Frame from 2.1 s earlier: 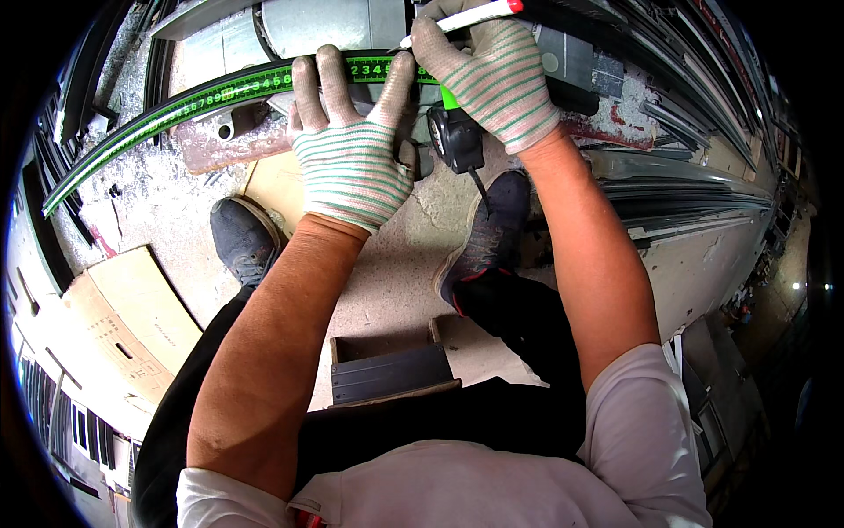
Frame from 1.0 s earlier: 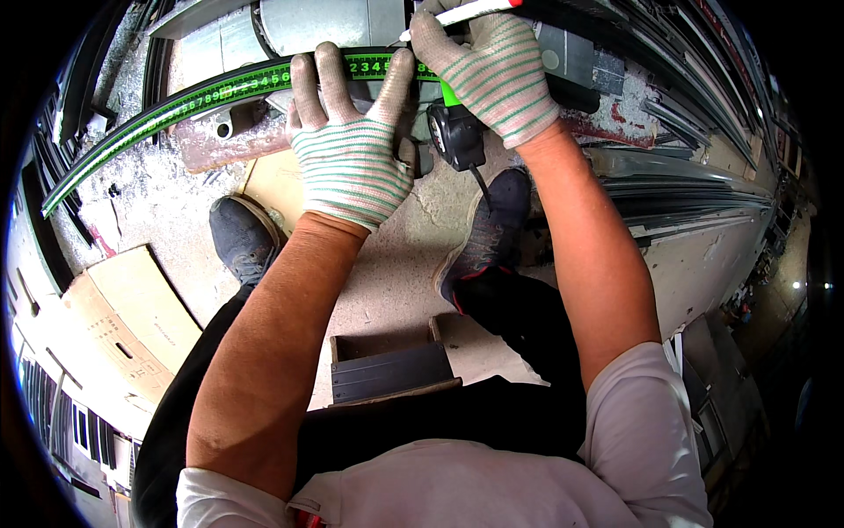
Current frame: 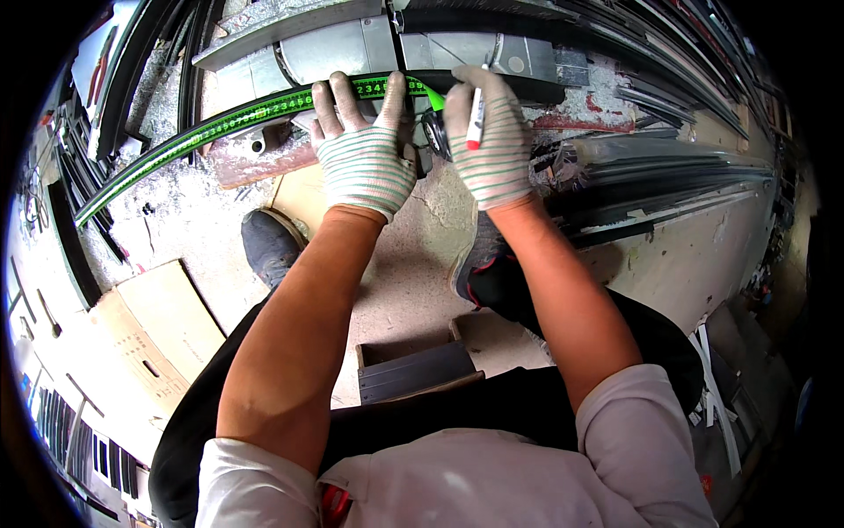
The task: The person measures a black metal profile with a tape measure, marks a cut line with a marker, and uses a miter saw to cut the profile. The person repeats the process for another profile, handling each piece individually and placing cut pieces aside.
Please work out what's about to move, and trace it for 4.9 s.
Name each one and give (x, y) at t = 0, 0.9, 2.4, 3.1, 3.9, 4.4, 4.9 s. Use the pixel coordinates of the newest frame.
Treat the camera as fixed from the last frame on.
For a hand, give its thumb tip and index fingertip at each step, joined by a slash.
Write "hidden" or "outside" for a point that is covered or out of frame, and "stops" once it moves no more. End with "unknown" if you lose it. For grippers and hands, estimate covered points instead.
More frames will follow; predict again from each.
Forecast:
green tape measure with black case: (437, 129) (428, 114) (426, 107) (414, 204) (412, 240) (411, 241) (434, 244)
white marker with red end: (476, 114) (441, 119) (446, 118) (428, 228) (418, 246) (427, 242) (459, 227)
long black metal profile: (290, 91) (291, 91) (286, 94) (275, 103) stops
left hand: (398, 142)/(404, 77) (402, 140)/(398, 77) (394, 147)/(393, 78) (363, 211)/(354, 191) (394, 149)/(373, 140) (396, 123)/(356, 126) (378, 139)/(352, 128)
right hand: (456, 89)/(463, 70) (428, 102)/(440, 89) (434, 100)/(441, 90) (420, 216)/(413, 199) (410, 243)/(410, 225) (410, 236)/(418, 220) (444, 211)/(449, 201)

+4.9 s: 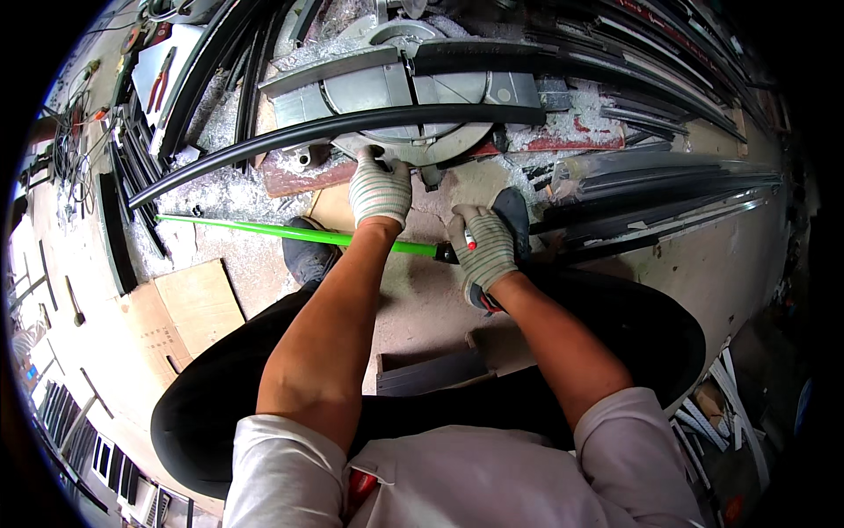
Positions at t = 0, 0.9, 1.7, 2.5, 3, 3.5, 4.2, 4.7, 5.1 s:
white marker with red end: (467, 232) (489, 168) (488, 186) (472, 185) stops
long black metal profile: (310, 131) (310, 131) (310, 131) (342, 128) (329, 141) (331, 142) (330, 132) stops
long black metal profile: (574, 63) (574, 63) (574, 63) (574, 63) (559, 71) (558, 73) (572, 119) (562, 137) (564, 129)
left hand: (399, 161)/(378, 153) (438, 181)/(443, 185) (455, 194)/(448, 194) (225, 173)/(220, 145) (248, 173)/(244, 125) (251, 155)/(253, 141) (249, 160)/(249, 154) stops
right hand: (453, 220)/(458, 212) (496, 136)/(484, 164) (481, 163)/(467, 182) (557, 129)/(556, 140) (560, 67)/(559, 82) (558, 61)/(557, 76) (581, 105)/(578, 116) (557, 125)/(555, 140) (541, 100)/(551, 113)

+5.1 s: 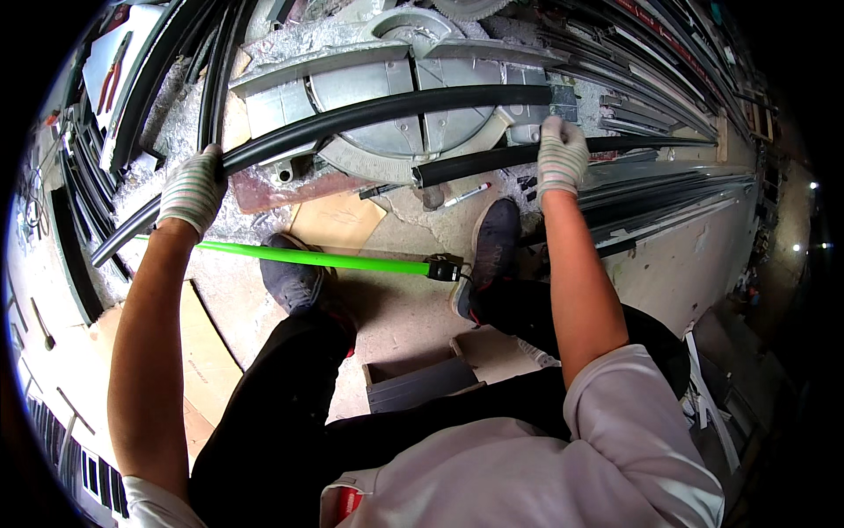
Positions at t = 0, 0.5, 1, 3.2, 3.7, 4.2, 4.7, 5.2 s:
long black metal profile: (310, 129) (330, 116) (337, 109) (40, 288) (88, 206) outside (349, 113) (351, 95)
left hand: (218, 169)/(217, 162) (212, 170)/(212, 158) (207, 163)/(204, 145) unknown
right hand: (552, 114)/(556, 125) (538, 86)/(520, 92) (555, 92)/(535, 85) unknown

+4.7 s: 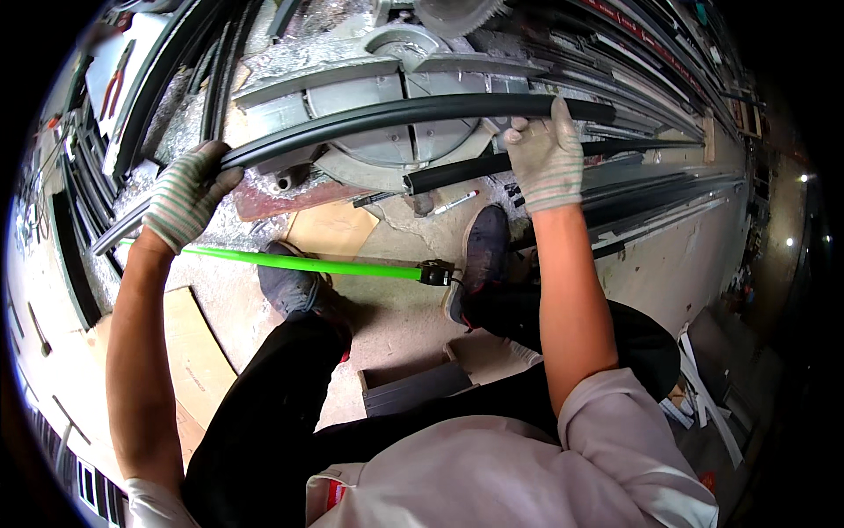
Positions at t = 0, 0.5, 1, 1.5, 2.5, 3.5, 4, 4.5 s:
long black metal profile: (343, 124) (343, 109) (334, 93) (331, 90) (327, 91) (316, 94) (312, 96) (300, 103)
left hand: (239, 175)/(234, 156) (241, 151)/(235, 139) (239, 134)/(238, 116) (235, 131)/(235, 120) (243, 126)/(244, 115) (248, 125)/(246, 119) (248, 127)/(246, 117) (245, 132)/(241, 125)
right hand: (565, 100)/(539, 93) (513, 82)/(498, 94) (493, 75)/(491, 92) (475, 75)/(471, 91) (473, 78)/(468, 95) unknown

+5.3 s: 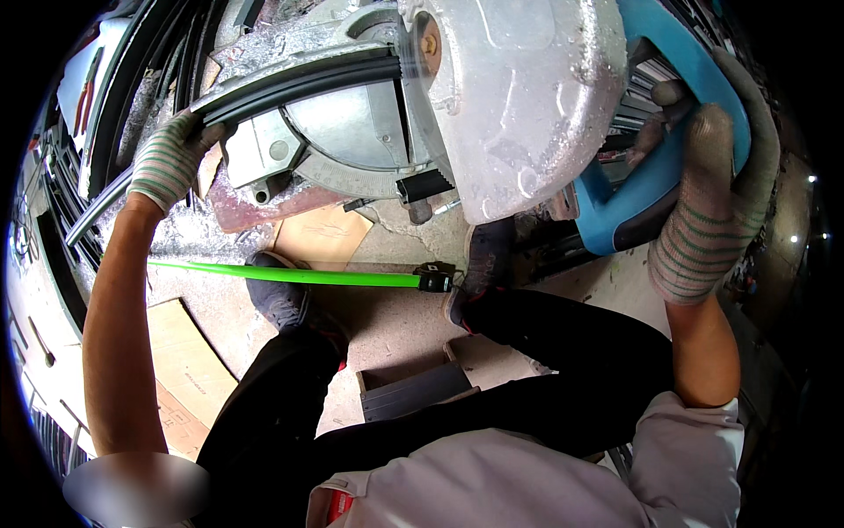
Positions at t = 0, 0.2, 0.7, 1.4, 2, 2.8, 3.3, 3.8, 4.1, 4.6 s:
miter saw with blue handle: (541, 99) (540, 102) (539, 103) (538, 105) (541, 83) (532, 90) (532, 93) (528, 90) stops
right hand: (706, 122)/(704, 51) (708, 130)/(703, 48) (710, 126)/(701, 43) (722, 134)/(706, 48) (723, 78)/(703, 25) (703, 114)/(703, 49) (706, 117)/(706, 54) (703, 112)/(705, 54) (699, 119)/(705, 56) (695, 124)/(700, 63)

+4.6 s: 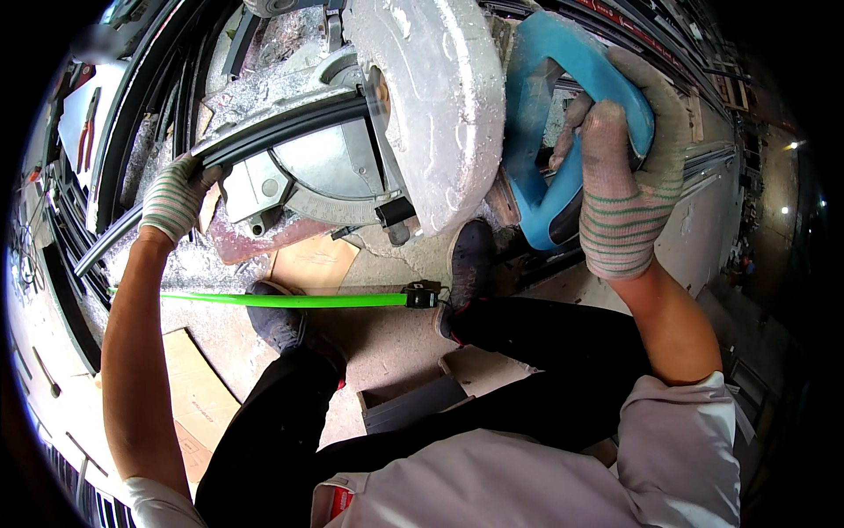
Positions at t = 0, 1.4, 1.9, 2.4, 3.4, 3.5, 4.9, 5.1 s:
long black metal profile: (273, 133) (271, 133) (271, 132) (272, 130) (270, 132) (272, 130) (212, 211) (202, 241)
miter saw with blue handle: (455, 116) (447, 124) (445, 126) (446, 128) (437, 135) (440, 136) hidden outside
left hand: (216, 171)/(214, 162) (212, 172)/(212, 160) (215, 170)/(213, 158) (216, 169)/(211, 160) (216, 169)/(211, 161) (217, 168)/(214, 160) (195, 233)/(190, 231) (190, 261)/(184, 259)
right hand: (599, 114)/(608, 56) (578, 145)/(604, 87) (568, 153)/(599, 95) (565, 161)/(589, 103) (552, 185)/(579, 120) (555, 185)/(587, 121) unknown

